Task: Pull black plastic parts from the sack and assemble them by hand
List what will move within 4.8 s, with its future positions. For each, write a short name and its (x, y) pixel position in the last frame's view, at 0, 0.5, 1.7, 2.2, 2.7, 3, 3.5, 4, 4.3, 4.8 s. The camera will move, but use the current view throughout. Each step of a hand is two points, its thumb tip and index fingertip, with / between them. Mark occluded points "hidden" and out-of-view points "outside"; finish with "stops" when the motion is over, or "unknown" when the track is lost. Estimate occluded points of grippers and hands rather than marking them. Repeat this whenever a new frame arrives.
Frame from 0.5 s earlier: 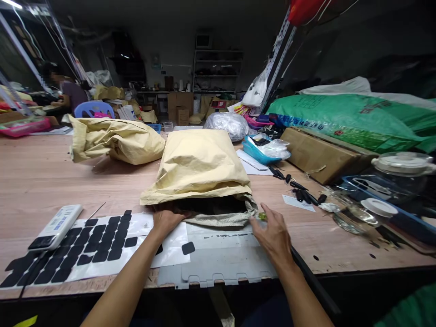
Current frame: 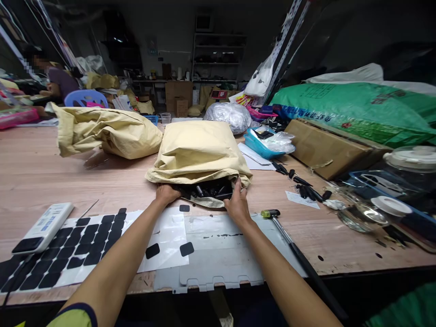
small mallet with black grip: (298, 253) (298, 253) (303, 259) (292, 264) (248, 291) (233, 291) (234, 285) (254, 256) stops
slim black plastic part: hidden (180, 206) (166, 222) (173, 240) (198, 242) (196, 243) (198, 241) (200, 242) (201, 252) hidden
left hand: (184, 193)/(173, 186) (182, 191)/(173, 189) (165, 229)/(163, 229) (172, 247)/(171, 243) (196, 249)/(195, 243) (196, 248)/(197, 243) (195, 247)/(197, 242) (195, 247)/(197, 242) (203, 268)/(202, 259) outside/(200, 319)
right hand: (227, 198)/(239, 177) (226, 193)/(237, 173) (297, 257)/(298, 254) (283, 256)/(281, 251) (232, 277)/(228, 260) (221, 279)/(213, 252) (225, 277)/(216, 251) (241, 243)/(233, 225) stops

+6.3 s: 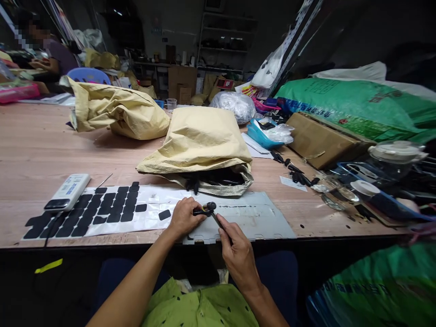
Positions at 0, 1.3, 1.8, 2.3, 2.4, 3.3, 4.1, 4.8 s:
small mallet with black grip: (230, 242) (247, 222) (248, 222) (247, 220) (247, 220) (231, 248) (231, 249) (248, 221)
slim black plastic part: (189, 184) (189, 184) (189, 184) (190, 182) (189, 183) (197, 217) (196, 218) (202, 226)
left hand: (204, 216)/(203, 212) (207, 221)/(207, 216) (200, 275)/(202, 262) (191, 184)/(189, 180) (191, 185)/(189, 183) (199, 221)/(201, 216) (199, 221)/(203, 218) (202, 232)/(204, 226)
right hand: (223, 229)/(217, 213) (239, 209)/(232, 197) (237, 209)/(231, 198) (237, 210)/(231, 197) (237, 209)/(231, 197) (223, 235)/(217, 219) (224, 240)/(217, 223) (238, 209)/(232, 199)

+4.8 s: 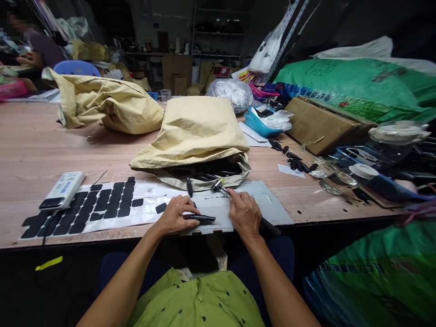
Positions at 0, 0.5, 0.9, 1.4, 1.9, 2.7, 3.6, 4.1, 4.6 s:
small mallet with black grip: (245, 210) (245, 210) (245, 209) (240, 218) (224, 231) (247, 217) (246, 212) (250, 212) (246, 210)
slim black plastic part: (189, 187) (189, 187) (194, 186) (198, 203) (192, 204) (197, 207) hidden hidden hidden
left hand: (199, 223)/(201, 217) (202, 238)/(202, 231) (193, 189)/(190, 188) (199, 208)/(198, 202) (197, 209)/(195, 206) (197, 209)/(196, 205) (216, 272)/(235, 263) unknown
right hand: (235, 199)/(228, 190) (235, 199)/(229, 189) (235, 199)/(229, 189) (231, 205)/(228, 190) (215, 220)/(206, 205) (235, 203)/(230, 192) stops

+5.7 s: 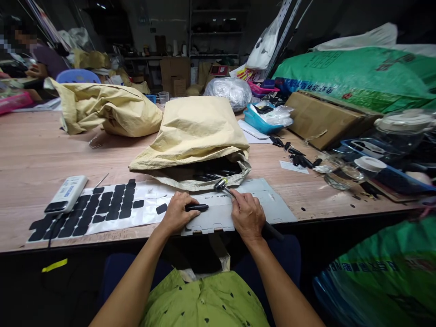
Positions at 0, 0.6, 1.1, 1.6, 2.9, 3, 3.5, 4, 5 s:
small mallet with black grip: (247, 211) (227, 232) (230, 235) (247, 211) (246, 209) (247, 210) (246, 210) (224, 227) (242, 210)
slim black plastic part: hidden hidden hidden hidden hidden (201, 179) (196, 203) (191, 203) (195, 206)
left hand: (198, 211)/(199, 206) (198, 210)/(200, 205) (198, 210)/(200, 205) (198, 211)/(198, 207) (200, 182)/(199, 179) (200, 181)/(198, 178) (196, 206)/(196, 200) stops
right hand: (236, 199)/(231, 190) (217, 223)/(209, 207) (223, 224)/(214, 209) (236, 199)/(230, 190) (234, 199)/(230, 190) (234, 199)/(230, 190) (235, 199)/(229, 190) (214, 216)/(207, 204) (232, 197)/(225, 188)

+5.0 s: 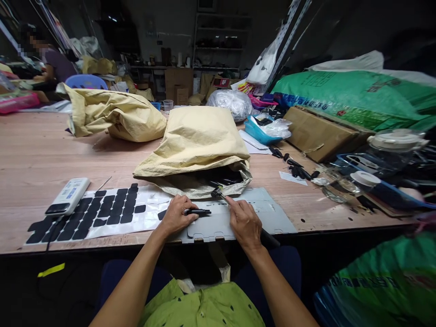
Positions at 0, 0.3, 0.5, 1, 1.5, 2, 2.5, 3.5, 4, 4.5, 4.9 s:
small mallet with black grip: (244, 218) (244, 218) (244, 217) (245, 217) (245, 217) (227, 230) (230, 233) (245, 216) stops
slim black plastic part: (198, 213) (201, 234) hidden hidden hidden hidden hidden hidden hidden hidden hidden
slim black plastic part: hidden hidden hidden hidden (200, 194) (196, 209) (198, 208) hidden hidden hidden hidden
left hand: (197, 215)/(199, 210) (200, 238)/(204, 232) (193, 261)/(201, 253) (210, 182)/(214, 178) (197, 197)/(199, 195) (198, 211)/(199, 206) (198, 211)/(200, 205) (202, 264)/(207, 255) (189, 179)/(190, 178) unknown
right hand: (234, 205)/(227, 196) (232, 206)/(226, 197) (233, 206)/(226, 197) (233, 206)/(227, 197) (234, 206)/(229, 197) (219, 218)/(211, 204) (221, 221)/(214, 206) (232, 205)/(228, 196) stops

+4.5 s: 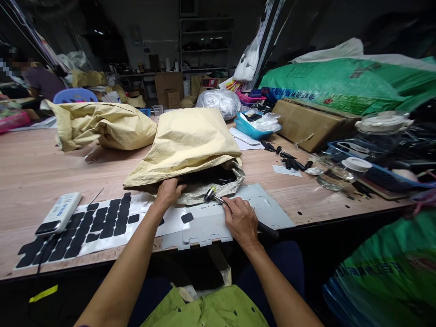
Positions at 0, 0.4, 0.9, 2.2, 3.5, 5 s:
small mallet with black grip: (240, 215) (241, 215) (221, 231) (237, 212) (238, 212) (235, 229)
slim black plastic part: hidden (194, 207) (192, 207) (197, 222) hidden hidden
right hand: (226, 205)/(223, 197) (228, 205)/(224, 196) (211, 218)/(203, 206) (224, 202)/(219, 193) (224, 201)/(219, 193) (224, 215)/(215, 205)

